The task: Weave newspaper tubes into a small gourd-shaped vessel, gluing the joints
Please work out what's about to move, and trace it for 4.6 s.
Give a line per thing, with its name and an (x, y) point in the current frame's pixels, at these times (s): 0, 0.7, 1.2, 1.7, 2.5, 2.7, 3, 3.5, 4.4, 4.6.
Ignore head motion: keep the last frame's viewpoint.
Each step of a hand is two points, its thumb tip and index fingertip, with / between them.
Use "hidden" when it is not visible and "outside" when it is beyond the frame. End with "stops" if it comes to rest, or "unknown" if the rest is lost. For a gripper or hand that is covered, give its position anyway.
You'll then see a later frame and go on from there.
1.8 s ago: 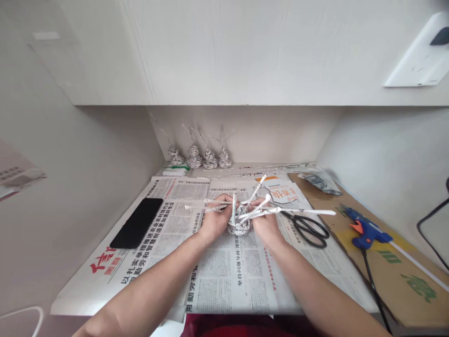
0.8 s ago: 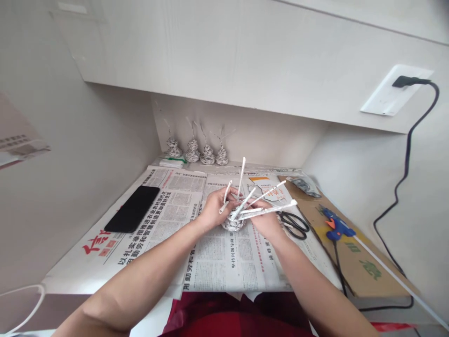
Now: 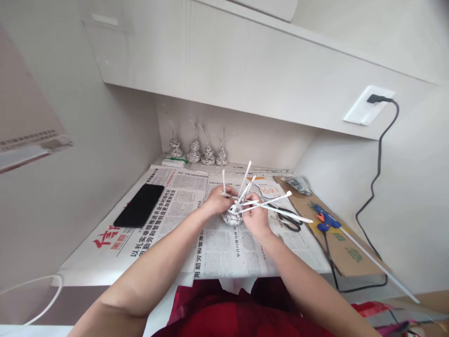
left hand: (236, 202)/(239, 198) (237, 195)/(238, 191) (234, 195)/(236, 190) (238, 191)/(238, 191) (237, 192)/(238, 192) (240, 194)/(238, 193) (235, 194)/(236, 195) (234, 193)/(237, 193) (235, 195)/(237, 194) (238, 194)/(240, 193)
right hand: (246, 205)/(244, 203) (241, 198)/(238, 195) (243, 200)/(240, 196) (242, 198)/(240, 197) (244, 195)/(242, 195) (244, 195)/(242, 196) (245, 197)/(243, 197) (242, 197)/(239, 196) (245, 196)/(243, 195) (247, 193)/(246, 192)

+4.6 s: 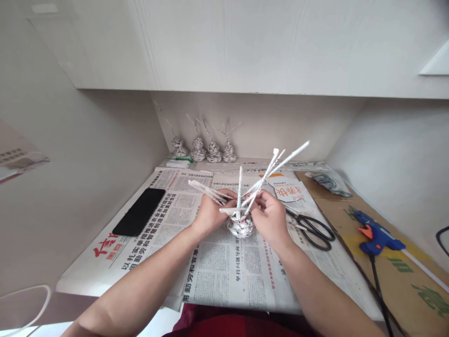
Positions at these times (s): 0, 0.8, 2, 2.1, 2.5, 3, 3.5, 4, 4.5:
left hand: (237, 202)/(240, 201) (233, 202)/(239, 201) (232, 205)/(231, 202) (234, 203)/(231, 199) (235, 202)/(233, 201) (244, 208)/(238, 207) (241, 213)/(240, 206) (240, 217)/(241, 216) (238, 211)/(235, 210)
right hand: (249, 201)/(247, 199) (241, 201)/(239, 205) (238, 206)/(236, 203) (238, 206)/(236, 202) (242, 205)/(238, 202) (246, 203)/(245, 203) (243, 207)/(241, 207) (242, 211)/(238, 213) (243, 216)/(242, 211)

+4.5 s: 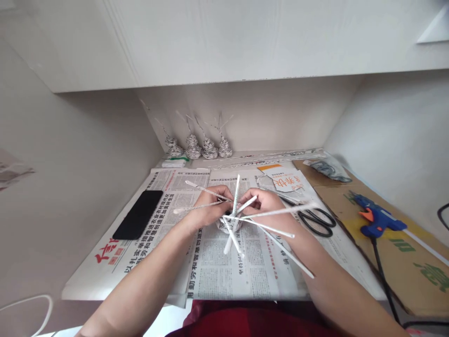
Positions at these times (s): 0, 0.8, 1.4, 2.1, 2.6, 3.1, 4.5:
unfinished woven newspaper gourd with protruding tubes: (231, 218) (231, 218) (232, 205) (237, 209) stops
left hand: (235, 206)/(232, 205) (239, 206)/(233, 205) (232, 191)/(230, 193) (236, 194)/(233, 196) (237, 196)/(235, 197) stops
right hand: (240, 210)/(240, 206) (246, 208)/(247, 212) (242, 207)/(237, 210) (246, 200)/(242, 199) (242, 197)/(243, 197) (247, 198)/(239, 192) (251, 202)/(241, 199)

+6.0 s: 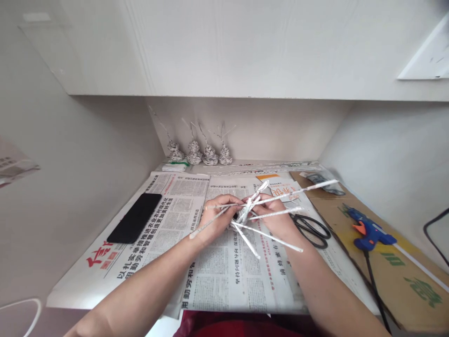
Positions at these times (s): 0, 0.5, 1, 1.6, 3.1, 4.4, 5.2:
right hand: (245, 203)/(246, 203) (247, 208)/(250, 209) (248, 207)/(253, 205) (251, 206)/(247, 204) (248, 214)/(246, 213) (245, 214)/(238, 211) (242, 210)/(240, 203)

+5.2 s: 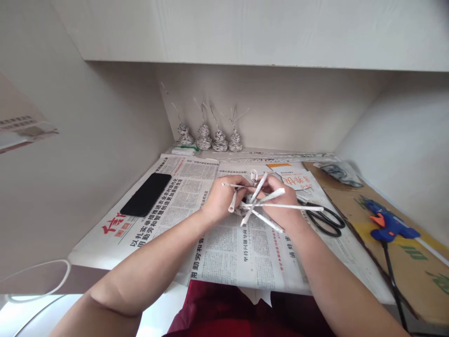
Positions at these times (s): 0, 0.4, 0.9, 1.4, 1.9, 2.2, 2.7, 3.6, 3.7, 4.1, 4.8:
left hand: (246, 189)/(251, 192) (247, 190)/(248, 191) (252, 191)/(252, 190) (249, 193)/(256, 194) (254, 196)/(256, 199) (255, 196)/(255, 200) (252, 192)/(252, 195) (249, 192)/(250, 195) (248, 192)/(250, 195) (244, 191)/(254, 187) (245, 188)/(250, 187)
right hand: (254, 191)/(252, 184) (257, 193)/(252, 188) (261, 195)/(252, 183) (263, 195)/(256, 194) (263, 194)/(254, 197) (264, 194)/(256, 199) (257, 192)/(255, 189) (266, 197)/(260, 198) (265, 197)/(260, 198) (259, 191)/(253, 193) (257, 188)/(254, 188)

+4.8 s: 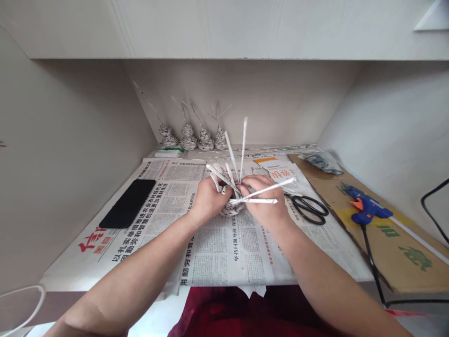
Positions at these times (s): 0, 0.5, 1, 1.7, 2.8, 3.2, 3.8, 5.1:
left hand: (231, 187)/(235, 185) (237, 190)/(242, 187) (235, 192)/(241, 192) (238, 191)/(240, 189) (234, 193)/(238, 197) (234, 191)/(239, 195) (234, 191)/(239, 192) (233, 196)/(243, 195)
right hand: (242, 186)/(239, 186) (248, 183)/(248, 186) (241, 191)/(247, 190) (247, 196)/(244, 192) (245, 189)/(244, 189) (246, 192)/(243, 189) (246, 188)/(246, 190) (242, 191)/(241, 185)

